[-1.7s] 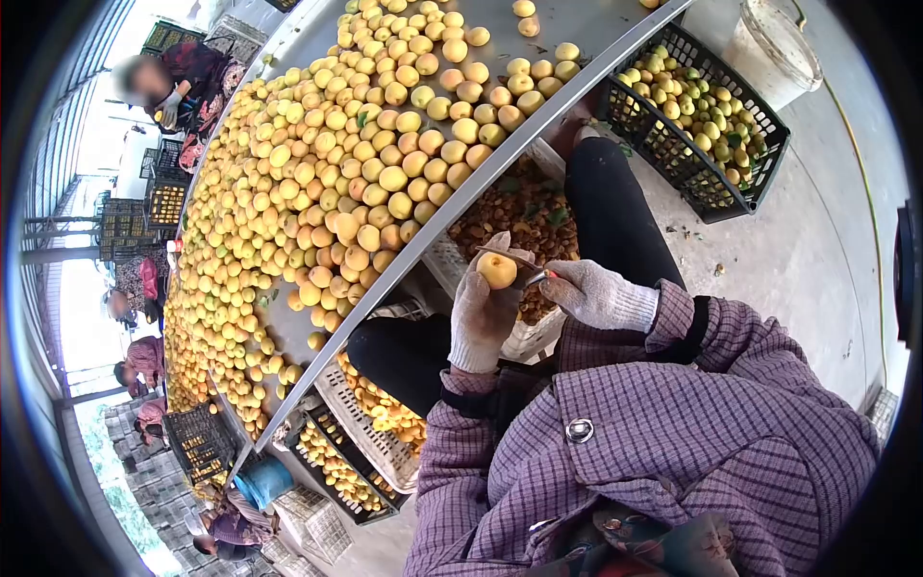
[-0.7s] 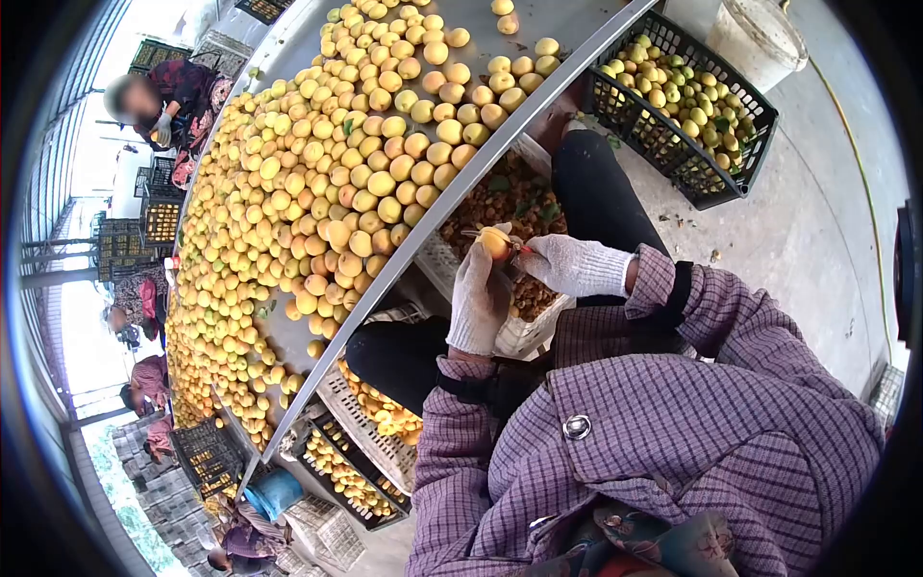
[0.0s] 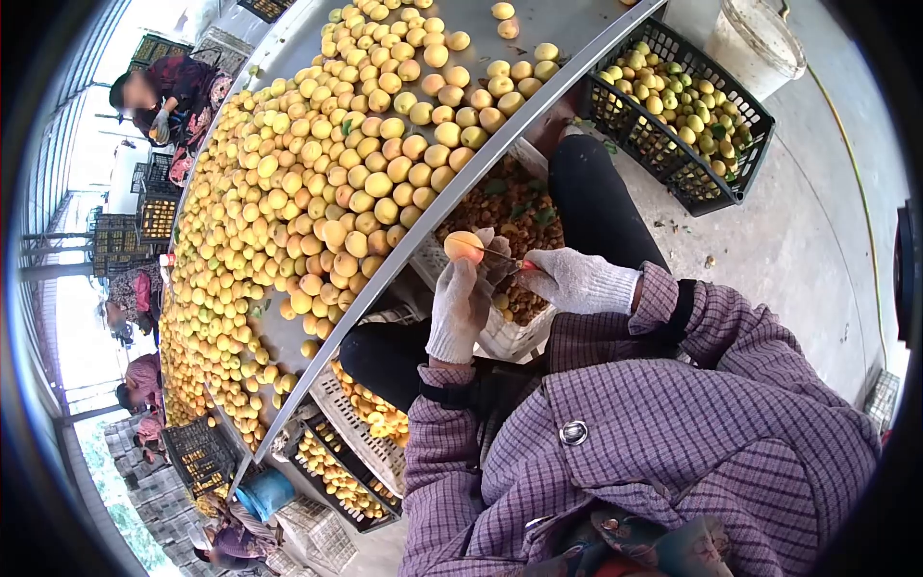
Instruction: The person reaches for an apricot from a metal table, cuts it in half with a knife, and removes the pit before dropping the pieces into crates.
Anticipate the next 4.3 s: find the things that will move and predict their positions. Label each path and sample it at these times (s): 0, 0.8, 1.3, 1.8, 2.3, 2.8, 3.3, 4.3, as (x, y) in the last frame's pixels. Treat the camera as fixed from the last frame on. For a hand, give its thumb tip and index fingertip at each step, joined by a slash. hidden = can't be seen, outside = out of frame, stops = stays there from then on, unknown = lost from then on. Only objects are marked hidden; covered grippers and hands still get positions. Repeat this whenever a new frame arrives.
red-handled curved knife: (516, 264) (526, 259) (520, 265) (518, 263) (529, 262) (519, 267) (517, 254) (491, 233)
orange blushed apricot: (463, 248) (493, 251) (491, 261) (483, 255) (493, 247) (477, 251) (480, 258) (491, 269)
left hand: (462, 257)/(485, 234) (479, 257)/(490, 224) (471, 261)/(495, 238) (482, 261)/(493, 231) (470, 246)/(500, 233) (446, 252)/(496, 234) (462, 263)/(502, 241) (461, 271)/(490, 262)
right hand: (524, 281)/(534, 279) (530, 278)/(537, 279) (521, 285)/(530, 289) (517, 279)/(527, 283) (527, 285)/(537, 283) (520, 289)/(533, 283) (524, 297)/(524, 248) (483, 255)/(486, 257)

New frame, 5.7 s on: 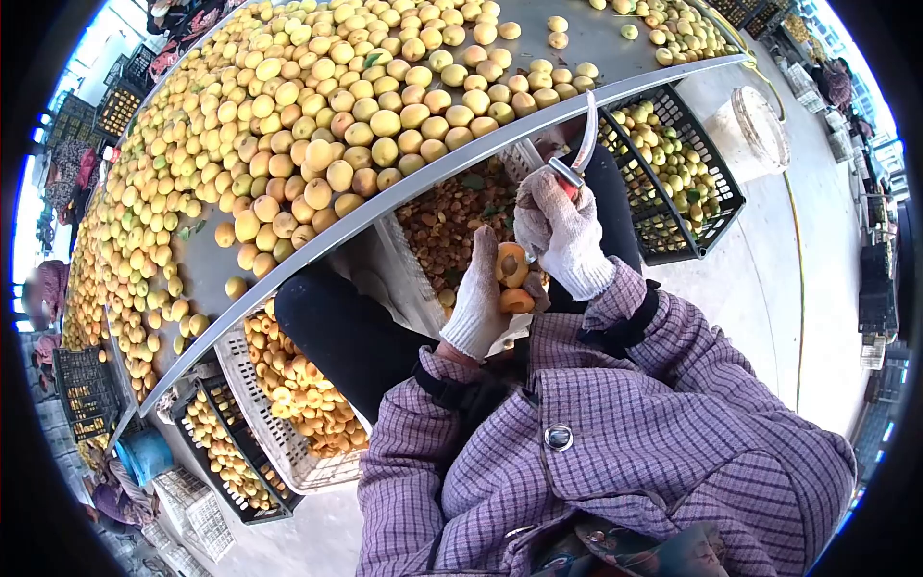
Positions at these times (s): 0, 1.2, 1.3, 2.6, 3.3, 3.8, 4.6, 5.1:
red-handled curved knife: (568, 172) (518, 205) (522, 199) (536, 229) (515, 246) (514, 248) (528, 243) (547, 255)
orange blushed apricot: (512, 277) (485, 258) (452, 256) hidden hidden hidden hidden hidden
yellow-green apricot: hidden hidden hidden (465, 205) (488, 220) (484, 220) (501, 230) (527, 244)
left hand: (476, 226)/(526, 240) (469, 225)/(475, 216) (450, 238)/(442, 216) (444, 206)/(481, 188) (470, 220)/(496, 204) (461, 217)/(492, 200) (501, 232)/(501, 208) (528, 244)/(529, 226)
right hand: (534, 178)/(525, 195) (498, 235)/(508, 212) (506, 224)/(513, 204) (538, 243)/(528, 250) (516, 264)/(514, 252) (518, 260)/(516, 254) (535, 253)/(540, 276) (550, 268)/(554, 290)

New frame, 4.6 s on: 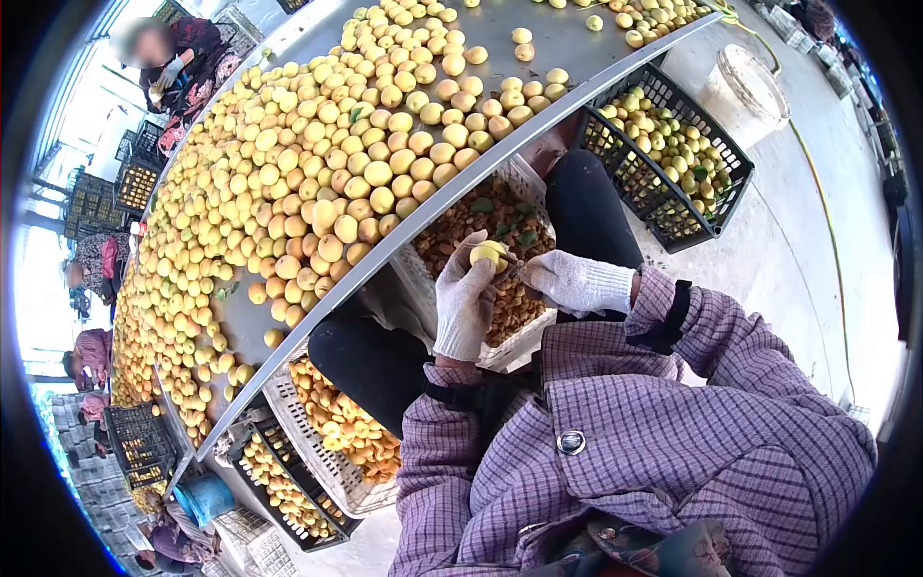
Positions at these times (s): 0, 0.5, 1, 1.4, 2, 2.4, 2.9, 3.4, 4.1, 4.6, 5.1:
red-handled curved knife: (516, 264) (539, 271) (511, 269) (498, 256) (510, 268) (513, 265) (502, 258) (497, 267) (511, 241) (494, 281) (519, 213)
yellow-green apricot: (489, 257) (516, 265) (484, 254) (476, 250) (483, 255) (491, 255) (482, 254) (474, 257) (504, 262) (499, 261) (494, 259)
left hand: (487, 259)/(488, 236) (513, 266)/(518, 247) (465, 250)/(494, 239) (454, 247)/(479, 234) (465, 251)/(500, 242) (473, 251)/(504, 244) (460, 250)/(490, 243) (443, 251)/(480, 242) (478, 248)/(512, 239) (487, 254)/(511, 255) (454, 255)/(492, 241)
right hand: (523, 272)/(535, 293) (541, 284)/(552, 303) (507, 283)/(517, 297) (503, 275)/(518, 284) (507, 283)/(520, 285) (510, 279)/(524, 285) (502, 270)/(512, 278) (494, 283)/(510, 287) (516, 282)/(522, 233) (509, 297)/(510, 270) (513, 226)/(505, 243)

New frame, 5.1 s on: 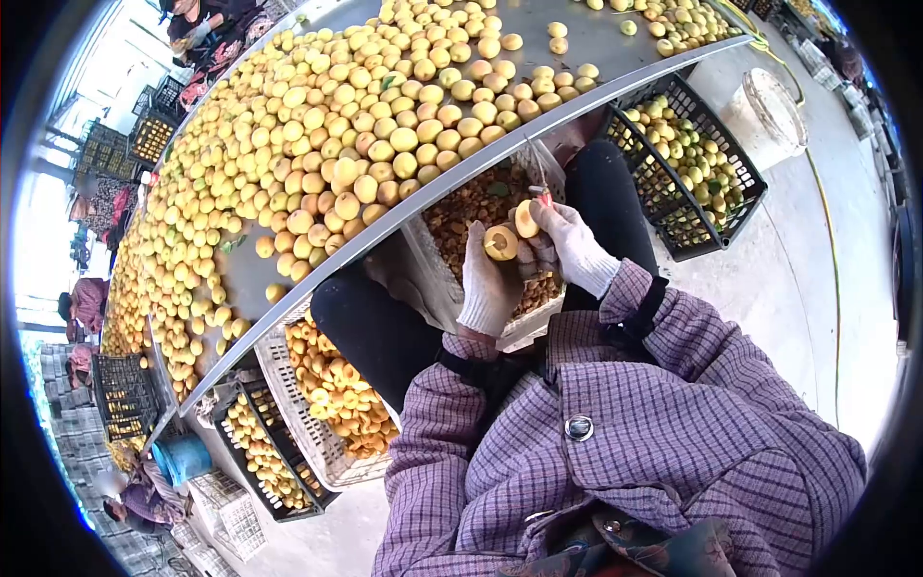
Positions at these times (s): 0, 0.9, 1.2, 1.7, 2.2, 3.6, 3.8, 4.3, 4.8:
red-handled curved knife: (541, 190) (591, 174) (584, 167) (581, 168) (507, 247) (530, 234) (529, 233) (532, 236) (544, 243)
yellow-green apricot: (512, 232) (542, 275) (541, 279) (532, 275) hidden hidden hidden hidden hidden
yellow-orange apricot: (286, 264) (286, 264) (286, 264) (286, 264) (286, 264) (284, 267) (280, 269) (473, 225) (513, 230)
left hand: (473, 223)/(512, 214) (512, 235)/(550, 240) (526, 243)/(541, 240) (501, 229)/(537, 230) (478, 232)/(514, 236) (288, 278)/(282, 259) (289, 279)/(278, 263) (460, 231)/(472, 200) (508, 235)/(509, 210)
right hand: (534, 202)/(524, 218) (550, 177)/(541, 186) (552, 160)/(542, 185) (554, 161)/(549, 185) (514, 270)/(512, 243) (533, 242)/(531, 251) (533, 243)/(529, 253) (532, 253)/(530, 247) (545, 257)/(549, 259)

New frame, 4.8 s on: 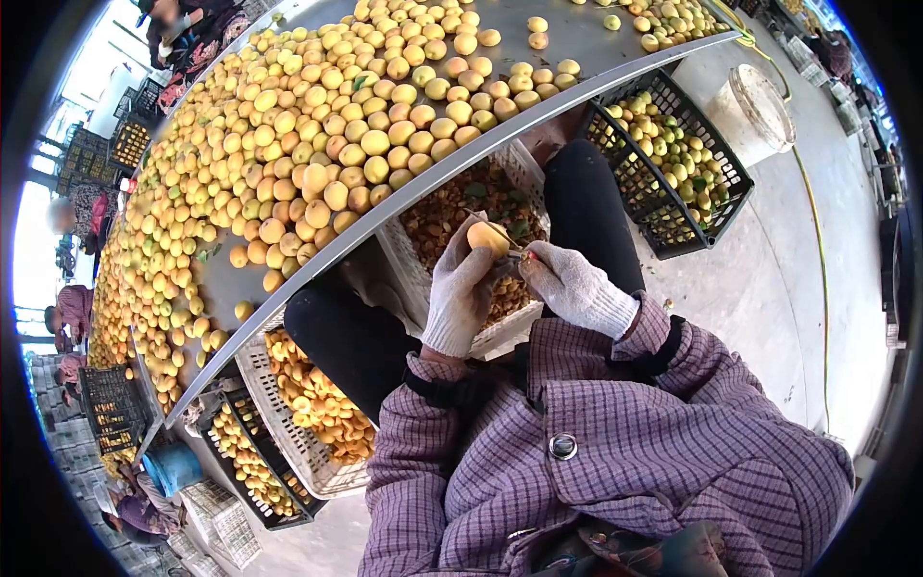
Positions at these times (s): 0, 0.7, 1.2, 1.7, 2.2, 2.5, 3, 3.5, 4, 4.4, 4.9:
red-handled curved knife: (521, 252) (514, 258) (520, 259) (518, 259) (513, 256) (505, 263) (508, 255) (506, 251) (505, 256) (499, 253) (498, 263)
left hand: (482, 245)/(483, 217) (486, 250)/(482, 223) (489, 246)/(496, 231) (492, 246)/(496, 230) (450, 232)/(484, 221) (446, 235)/(480, 224) (473, 241)/(486, 225) (466, 235)/(489, 230) (469, 232)/(488, 225) (455, 231)/(482, 229) (459, 230)/(486, 236)
right hand: (521, 268)/(527, 269) (515, 274)/(525, 271) (517, 272)/(530, 281) (520, 276)/(530, 282) (511, 273)/(519, 272) (505, 280)/(513, 272) (507, 273)/(518, 278) (504, 270)/(519, 279) (501, 276)/(507, 282) (496, 272)/(507, 289) (497, 280)/(510, 278)

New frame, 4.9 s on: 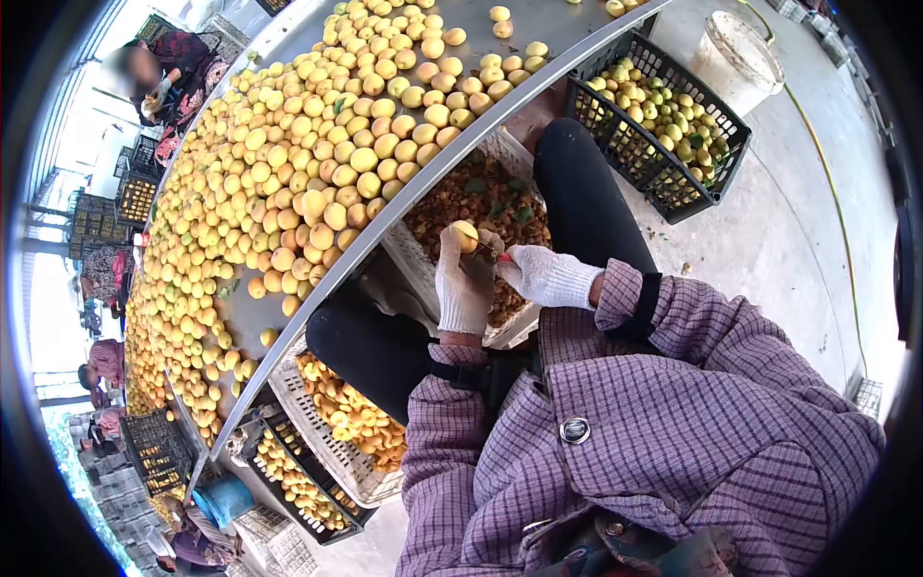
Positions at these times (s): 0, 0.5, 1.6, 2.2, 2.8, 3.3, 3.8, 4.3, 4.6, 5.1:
red-handled curved knife: (496, 254) (498, 242) (496, 245) (468, 249) (489, 228) (538, 136) (546, 149) (526, 138) (490, 230) (492, 195)
yellow-orange apricot: (461, 237) (473, 231) (508, 252) (495, 250) (481, 248) (508, 267) (516, 284) (507, 271) (496, 280) (355, 357)
left hand: (450, 229)/(480, 230) (454, 228)/(485, 225) (478, 234)/(512, 233) (451, 239)/(482, 234) (443, 236)/(486, 220) (479, 234)/(526, 238) (488, 242)/(525, 249) (482, 237)/(506, 236) (466, 235)/(490, 236) (320, 345)/(346, 329)
right hand: (496, 270)/(511, 267) (496, 260)/(513, 260) (512, 276)/(512, 232) (475, 276)/(481, 241) (493, 246)/(492, 257) (508, 164)/(502, 170) (527, 147)/(522, 182) (505, 144)/(506, 172) (489, 261)/(493, 227) (473, 229)/(473, 228)

